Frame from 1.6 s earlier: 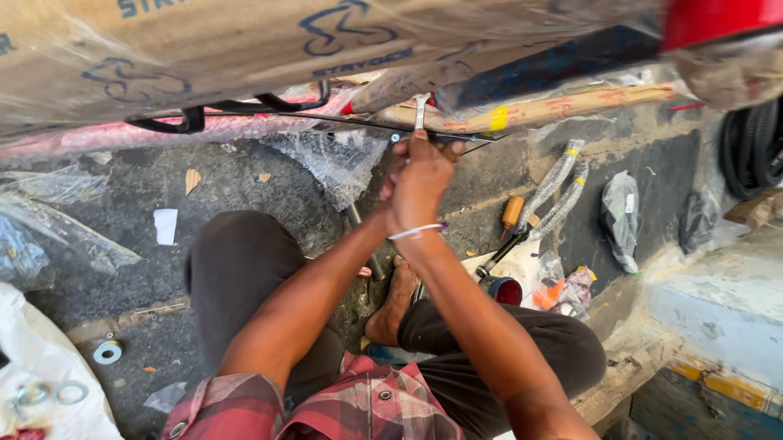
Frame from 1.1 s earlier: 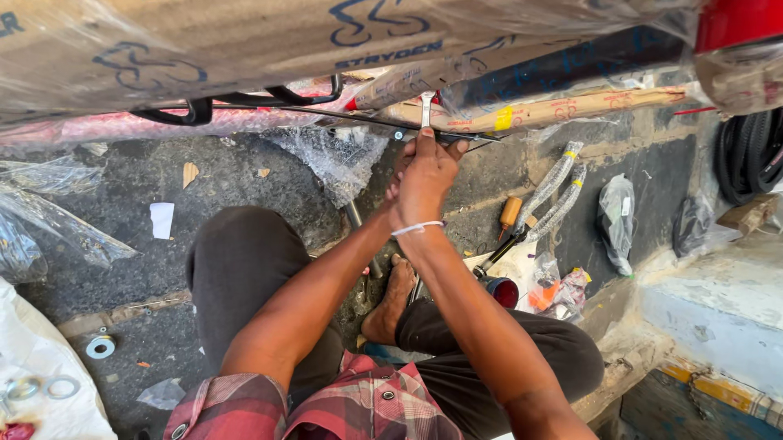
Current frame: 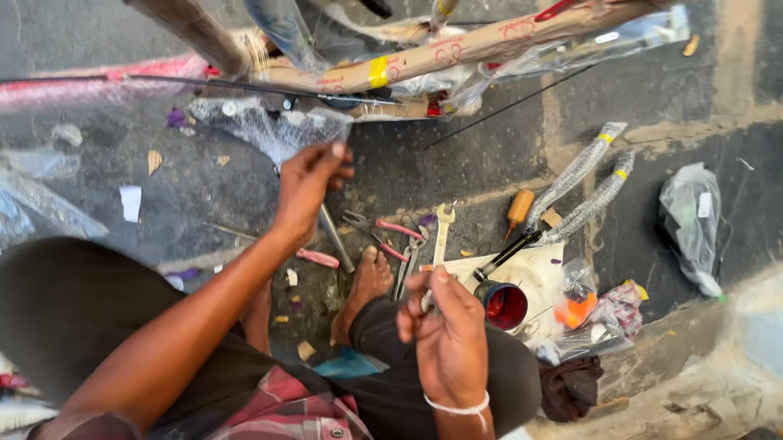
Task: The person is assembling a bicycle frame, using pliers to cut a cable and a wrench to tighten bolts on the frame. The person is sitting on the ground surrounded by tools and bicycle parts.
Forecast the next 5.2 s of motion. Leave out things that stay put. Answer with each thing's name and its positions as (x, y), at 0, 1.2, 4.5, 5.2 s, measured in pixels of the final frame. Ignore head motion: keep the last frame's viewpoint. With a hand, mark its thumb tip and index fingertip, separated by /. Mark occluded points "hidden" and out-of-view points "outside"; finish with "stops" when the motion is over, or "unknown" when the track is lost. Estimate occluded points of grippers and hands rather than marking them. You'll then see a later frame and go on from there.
silver open-end wrench: (439, 248) (403, 250) stops
black front derailleur: hidden hidden (359, 2) outside
left hand: (340, 143)/(349, 143) (311, 176)/(307, 164) (204, 66)/(184, 63) (361, 101)/(361, 68)
right hand: (453, 268)/(419, 278) (365, 119)/(343, 138) (415, 14)/outside (433, 13)/(410, 9)

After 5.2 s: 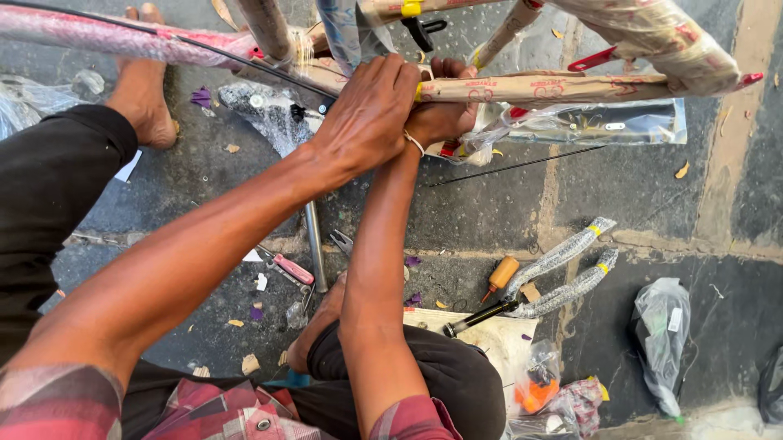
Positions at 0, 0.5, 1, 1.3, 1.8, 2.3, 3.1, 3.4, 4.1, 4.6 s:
black front derailleur: (425, 33) (427, 21) (428, 26) (430, 25) (436, 17) (443, 41) (446, 49) (443, 52) (441, 53) (443, 59)
black-sheathed steel cable: (300, 81) (282, 54) (322, 61) (316, 64) (313, 63) (332, 84) (322, 87) (320, 87) (319, 91) (323, 97)
left hand: (398, 118)/(407, 86) (402, 85)/(403, 69) (395, 96)/(410, 66) (393, 95)/(417, 61) (394, 95)/(421, 48) (305, 154)/(293, 129) (360, 131)/(349, 113) (369, 137)/(368, 114) (355, 128)/(347, 116) (365, 121)/(366, 122)
right hand: (475, 71)/(456, 64) (467, 77)/(452, 73) (462, 60)/(452, 53) (480, 30)/(470, 15) (479, 13)/(452, 11) (481, 36)/(455, 31) (489, 24)/(461, 37) (484, 32)/(460, 42) (475, 33)/(457, 41) (473, 38)/(458, 45)

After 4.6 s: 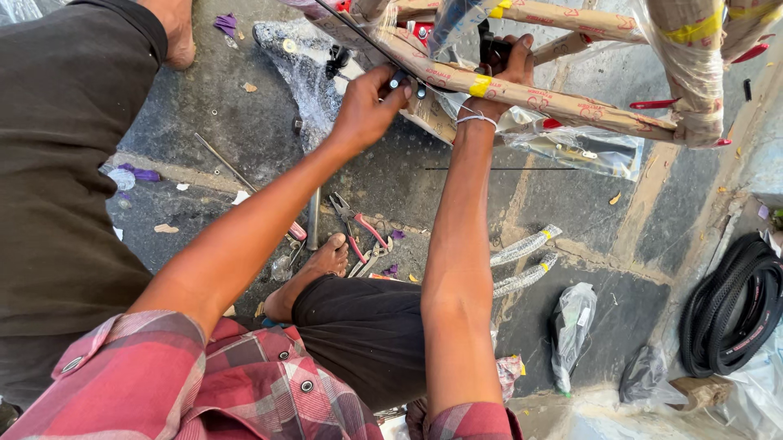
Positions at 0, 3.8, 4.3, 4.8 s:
black-sheathed steel cable: (377, 50) (394, 31) (397, 26) (386, 32)
left hand: (410, 89)/(406, 90) (406, 72)/(411, 69) (406, 70)/(408, 72) (396, 82)/(410, 77)

